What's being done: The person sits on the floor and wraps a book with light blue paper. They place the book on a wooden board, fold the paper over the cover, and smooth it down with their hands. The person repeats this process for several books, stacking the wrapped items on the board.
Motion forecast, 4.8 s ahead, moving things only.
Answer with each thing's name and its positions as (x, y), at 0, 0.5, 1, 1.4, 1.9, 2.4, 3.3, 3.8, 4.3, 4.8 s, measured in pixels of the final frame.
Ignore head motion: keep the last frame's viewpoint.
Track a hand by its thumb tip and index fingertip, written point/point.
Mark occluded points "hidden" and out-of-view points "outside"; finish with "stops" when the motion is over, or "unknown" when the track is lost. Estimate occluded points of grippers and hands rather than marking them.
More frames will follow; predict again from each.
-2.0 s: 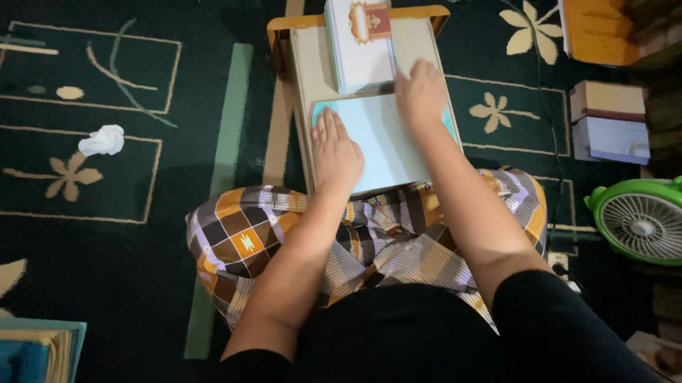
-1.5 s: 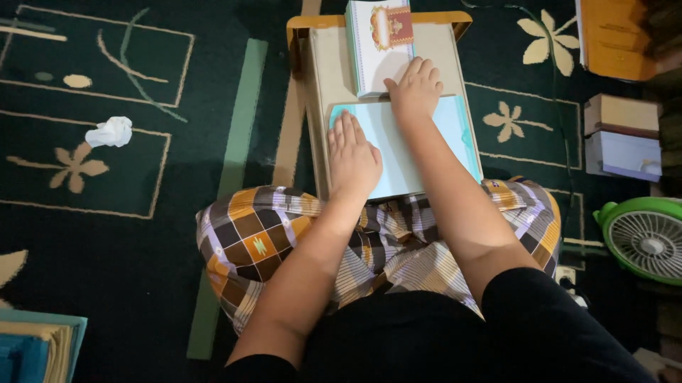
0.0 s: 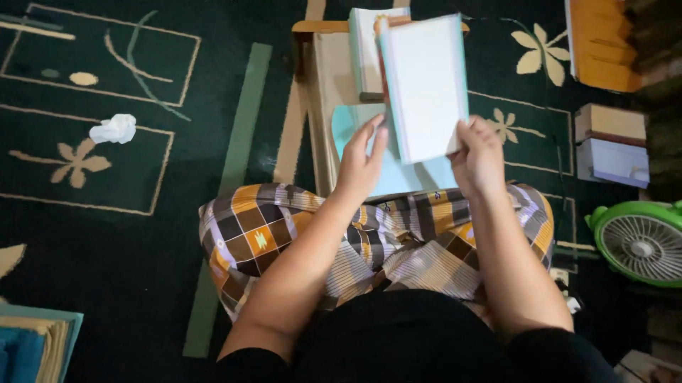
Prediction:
light blue folded invitation card: (426, 89) (397, 131) (421, 119) (407, 140) (403, 145) stops
left hand: (385, 133)/(384, 117) (391, 146)/(395, 143) (351, 132)/(337, 127) (354, 145)/(340, 133) (349, 148)/(332, 130) (349, 150)/(331, 132) (346, 144)/(331, 138) (377, 157)/(367, 138) (377, 148)/(362, 124) (372, 148)/(367, 122)
right hand: (463, 126)/(460, 132) (416, 162)/(417, 141) (476, 134)/(480, 129) (457, 157)/(466, 154) (455, 158)/(464, 156) (456, 159)/(467, 155) (404, 146)/(404, 124) (400, 146)/(401, 122) (411, 144)/(421, 119) (396, 138)/(398, 112)

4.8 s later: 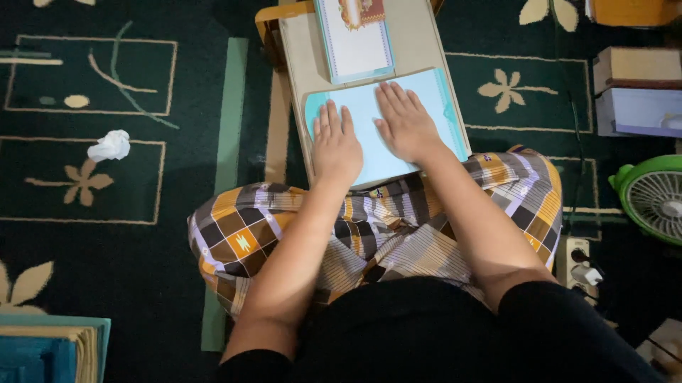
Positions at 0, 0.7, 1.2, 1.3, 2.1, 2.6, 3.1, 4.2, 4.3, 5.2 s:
light blue folded invitation card: (355, 35) (355, 35) (355, 35) (355, 35) (346, 22) (390, 54) (382, 113) (390, 128) (391, 128) (386, 134)
left hand: (352, 136)/(345, 109) (357, 130)/(336, 101) (344, 128)/(327, 102) (342, 131)/(327, 103) (340, 135)/(327, 101) (346, 120)/(329, 94) (370, 130)/(372, 119) (339, 143)/(325, 158) (341, 144)/(326, 159) (336, 148)/(327, 159)
right hand: (376, 122)/(378, 93) (385, 116)/(393, 88) (405, 110)/(426, 83) (406, 109)/(429, 82) (349, 45)/(362, 47) (442, 91)/(439, 93) (399, 139)/(414, 120) (455, 133)/(460, 131) (451, 133)/(459, 131) (445, 137)/(468, 109)

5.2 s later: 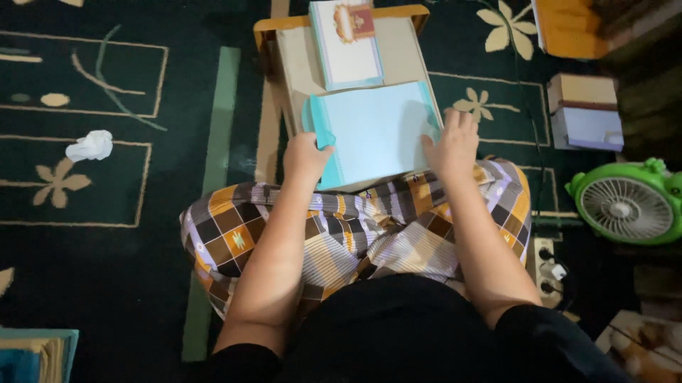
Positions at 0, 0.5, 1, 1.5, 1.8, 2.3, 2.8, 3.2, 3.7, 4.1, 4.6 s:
light blue folded invitation card: (348, 44) (348, 44) (348, 44) (348, 44) (348, 44) (348, 44) (348, 44) (349, 37) (359, 34) (373, 95) (365, 112)
left hand: (328, 147)/(320, 157) (309, 135)/(291, 104) (349, 144)/(327, 117) (342, 137)/(325, 110) (328, 136)/(314, 112) (341, 133)/(321, 113) (337, 134)/(321, 113) (331, 139)/(322, 112) (342, 128)/(324, 114) (337, 122)/(342, 114) (351, 132)/(352, 127)
right hand: (428, 140)/(447, 114) (360, 132)/(364, 108) (358, 122)/(365, 96) (362, 125)/(365, 100) (388, 125)/(411, 104) (420, 116)/(441, 99) (387, 108)/(397, 85) (316, 65)/(338, 53) (370, 50)/(368, 54) (407, 127)/(409, 135) (353, 144)/(365, 136)

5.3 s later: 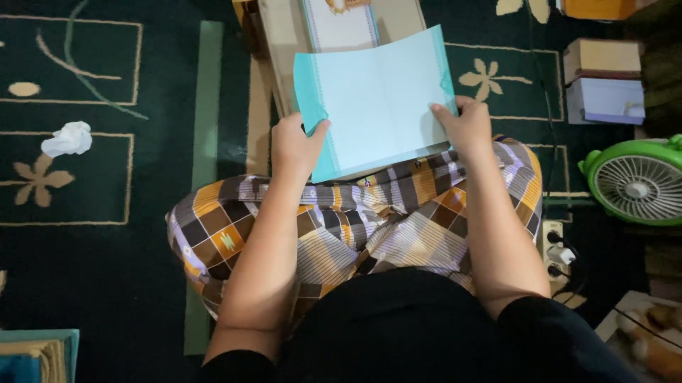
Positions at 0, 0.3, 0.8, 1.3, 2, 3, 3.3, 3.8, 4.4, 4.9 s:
light blue folded invitation card: (375, 106) (376, 113) (374, 117) (376, 119) (364, 120) stops
left hand: (324, 121)/(310, 137) (328, 129)/(317, 144) (329, 129)/(316, 141) (327, 124)/(317, 139) (336, 125)/(330, 105) (351, 120)/(318, 91) (344, 119)/(310, 93) (356, 129)/(336, 99) (339, 126)/(323, 98) (331, 123)/(316, 94)
right hand: (434, 106)/(444, 104) (435, 115)/(443, 112) (432, 116)/(444, 112) (370, 112)/(367, 86) (366, 114)/(366, 85) (366, 103)/(368, 76) (403, 110)/(422, 82) (369, 108)/(369, 78) (371, 110)/(374, 80) (319, 36)/(330, 19)

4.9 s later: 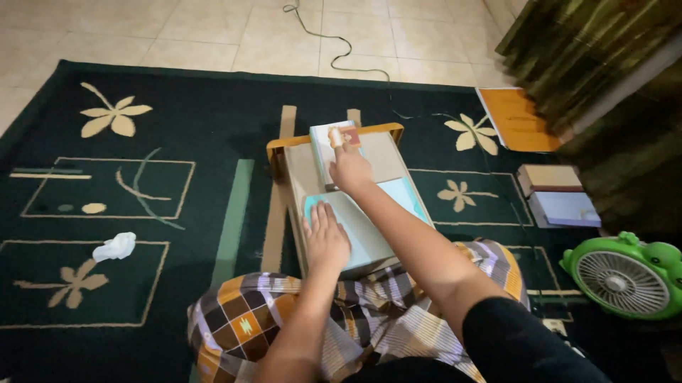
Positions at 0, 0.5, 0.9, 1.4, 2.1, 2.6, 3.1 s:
light blue folded invitation card: (337, 151) (341, 154) (365, 134) (378, 193) (366, 195) (374, 189) (375, 206)
left hand: (339, 225)/(328, 205) (336, 225)/(328, 207) (342, 227)/(329, 209) (355, 213)/(353, 209) (319, 205)/(311, 193) (329, 218)/(314, 200) (332, 222)/(311, 236)
right hand: (330, 166)/(338, 156) (323, 161)/(332, 161) (385, 145)/(382, 144) (406, 207)/(401, 211) (407, 209)/(403, 208) (421, 197)/(421, 199) (433, 207)/(433, 212)

